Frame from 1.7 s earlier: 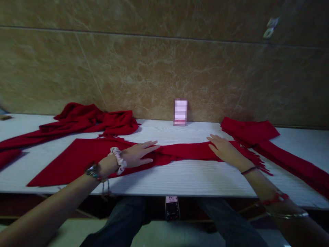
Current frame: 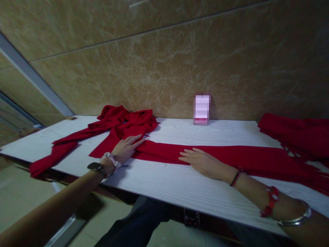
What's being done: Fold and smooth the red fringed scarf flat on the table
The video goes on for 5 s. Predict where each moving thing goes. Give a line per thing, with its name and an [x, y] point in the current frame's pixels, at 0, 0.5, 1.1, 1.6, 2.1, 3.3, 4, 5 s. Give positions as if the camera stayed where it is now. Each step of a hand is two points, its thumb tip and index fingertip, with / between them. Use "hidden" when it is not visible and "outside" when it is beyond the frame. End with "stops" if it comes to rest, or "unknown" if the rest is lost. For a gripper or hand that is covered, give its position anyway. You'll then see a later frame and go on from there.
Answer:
red fringed scarf: [166, 152] [168, 153] [171, 153] [178, 152] [176, 153] [185, 152] [187, 152] [197, 151]
left hand: [133, 148]/[144, 140] [140, 155]/[156, 148] [138, 154]/[158, 149] [163, 154]/[178, 147] [158, 157]/[174, 152] [176, 157]/[183, 148] [177, 158]/[183, 153] [185, 155]/[202, 153]
right hand: [190, 163]/[177, 161] [193, 161]/[179, 158] [193, 162]/[180, 160] [197, 156]/[183, 154] [200, 161]/[184, 157] [201, 155]/[194, 145] [225, 163]/[206, 153] [231, 160]/[214, 153]

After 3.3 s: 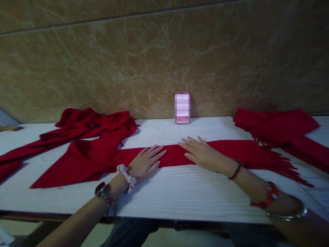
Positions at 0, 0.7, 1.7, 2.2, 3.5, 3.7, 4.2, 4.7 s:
red fringed scarf: [169, 156] [170, 155] [181, 153] [183, 153] [183, 151] [184, 151] [166, 155] [141, 160]
left hand: [159, 162]/[166, 151] [160, 163]/[167, 156] [169, 158]/[186, 153] [177, 162]/[186, 154] [180, 161]/[187, 153] [179, 160]/[183, 149] [141, 164]/[147, 151] [114, 167]/[122, 158]
right hand: [185, 157]/[177, 146] [208, 161]/[190, 153] [214, 157]/[197, 152] [206, 167]/[196, 153] [204, 151]/[198, 140] [201, 156]/[195, 145] [212, 154]/[202, 147] [156, 167]/[150, 162]

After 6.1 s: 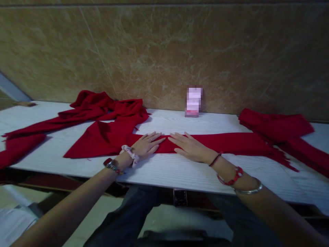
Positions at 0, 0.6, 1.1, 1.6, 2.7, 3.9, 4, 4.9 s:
red fringed scarf: [167, 144] [169, 144] [169, 144] [171, 145] [173, 145] [173, 145] [174, 145] [177, 144]
left hand: [159, 145]/[165, 138] [161, 150]/[166, 140] [162, 151]/[169, 143] [157, 151]/[170, 147] [170, 150]/[171, 138] [168, 149]/[167, 135] [168, 149]/[167, 135] [171, 149]/[173, 150]
right hand: [175, 151]/[168, 141] [177, 154]/[172, 142] [187, 150]/[175, 147] [186, 151]/[174, 149] [186, 151]/[179, 142] [179, 146]/[177, 135] [184, 146]/[182, 136] [191, 151]/[181, 149]

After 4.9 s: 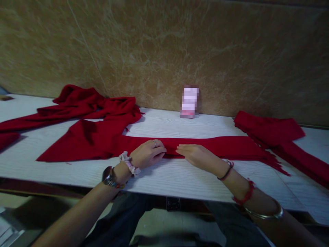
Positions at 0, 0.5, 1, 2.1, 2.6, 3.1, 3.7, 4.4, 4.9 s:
left hand: [163, 153]/[166, 154] [160, 151]/[167, 148] [163, 156]/[174, 149] unknown
right hand: [184, 155]/[174, 152] [182, 160]/[174, 158] [177, 153]/[174, 140] [178, 155]/[175, 142] [172, 149]/[171, 137] [193, 144]/[195, 133] [191, 147]/[192, 137] [191, 148]/[190, 138] [175, 149]/[175, 138]

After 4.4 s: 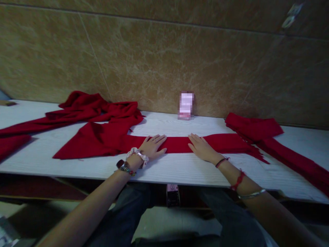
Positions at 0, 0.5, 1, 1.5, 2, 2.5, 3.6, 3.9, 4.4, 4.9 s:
right hand: [189, 145]/[188, 137] [175, 146]/[174, 137] [180, 145]/[179, 135] [179, 149]/[177, 139] [173, 145]/[173, 135] [195, 145]/[195, 137] [181, 150]/[177, 140] [203, 148]/[201, 139] [191, 149]/[193, 139] [177, 150]/[178, 140]

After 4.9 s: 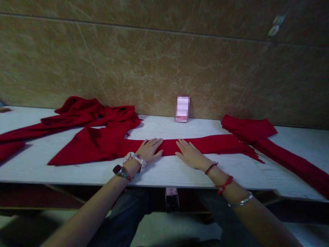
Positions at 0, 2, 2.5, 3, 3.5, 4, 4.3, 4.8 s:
red fringed scarf: [169, 147] [160, 148] [159, 148] [164, 136] [203, 134] [198, 146] stops
right hand: [174, 153]/[175, 143] [175, 152]/[171, 152] [171, 151]/[171, 152] [180, 137]/[177, 135] [237, 127]/[228, 122] [240, 143]/[229, 134] [243, 141]/[230, 133] [242, 144]/[229, 137]

